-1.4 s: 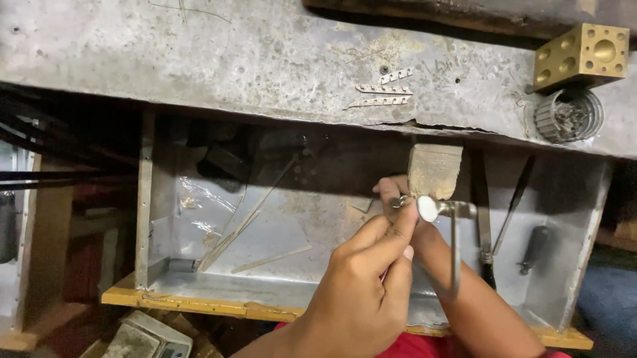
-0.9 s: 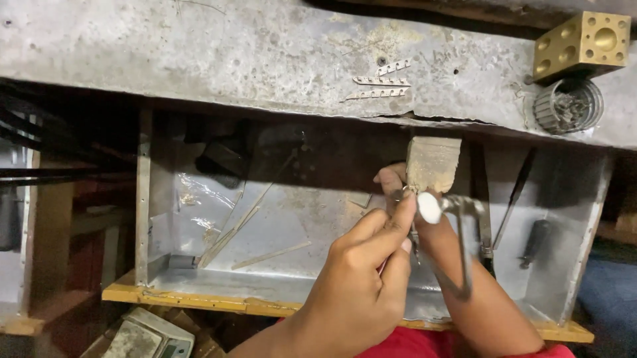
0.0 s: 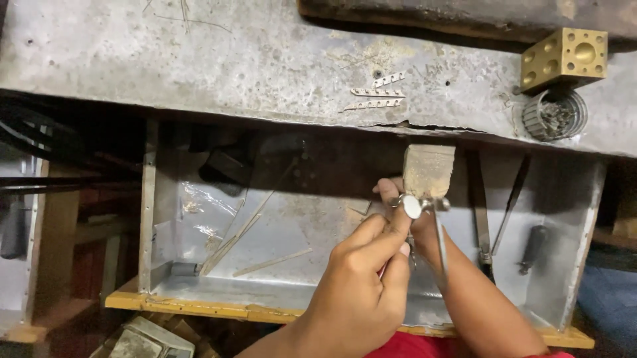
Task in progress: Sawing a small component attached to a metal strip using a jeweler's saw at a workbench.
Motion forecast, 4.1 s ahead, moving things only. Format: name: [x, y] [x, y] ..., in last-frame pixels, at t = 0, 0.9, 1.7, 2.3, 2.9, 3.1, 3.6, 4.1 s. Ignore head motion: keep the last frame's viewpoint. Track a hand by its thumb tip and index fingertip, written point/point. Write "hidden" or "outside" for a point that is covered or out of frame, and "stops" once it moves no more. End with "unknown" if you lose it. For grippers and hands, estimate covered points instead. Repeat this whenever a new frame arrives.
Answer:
jeweler's saw with metal frame: [434, 229] [433, 221] [428, 216] [438, 222] [426, 223] [423, 221] [423, 221] [433, 231]
left hand: [398, 251]/[416, 204] [403, 251]/[415, 207] [401, 251]/[418, 208] [402, 251]/[415, 206] [403, 249]/[421, 211] [403, 249]/[419, 207] [403, 249]/[420, 205] [403, 247]/[424, 223]
right hand: [381, 184]/[377, 193] [380, 183]/[374, 194] [379, 192]/[376, 199] [380, 180]/[376, 191] [380, 186]/[378, 195] [378, 183]/[377, 192] [393, 186]/[394, 198] [381, 178]/[381, 191]

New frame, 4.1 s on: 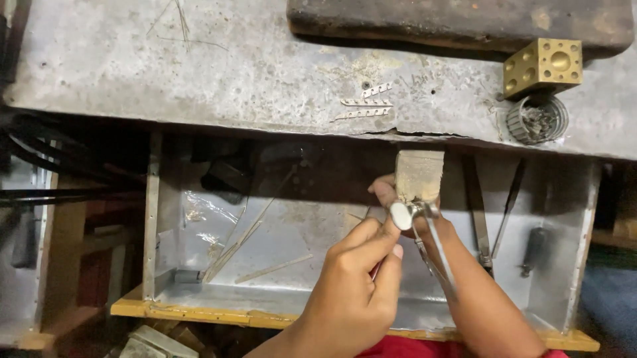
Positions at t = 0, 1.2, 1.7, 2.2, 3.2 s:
jeweler's saw with metal frame: [430, 235] [428, 234] [415, 224] [419, 228] [419, 219]
left hand: [395, 249]/[415, 226] [396, 250]/[412, 233] [396, 251]/[411, 207] [396, 251]/[411, 217] [393, 245]/[405, 207]
right hand: [378, 184]/[378, 197] [374, 187]/[375, 197] [384, 199]/[399, 209] [377, 193]/[376, 197] [377, 195]/[374, 196]

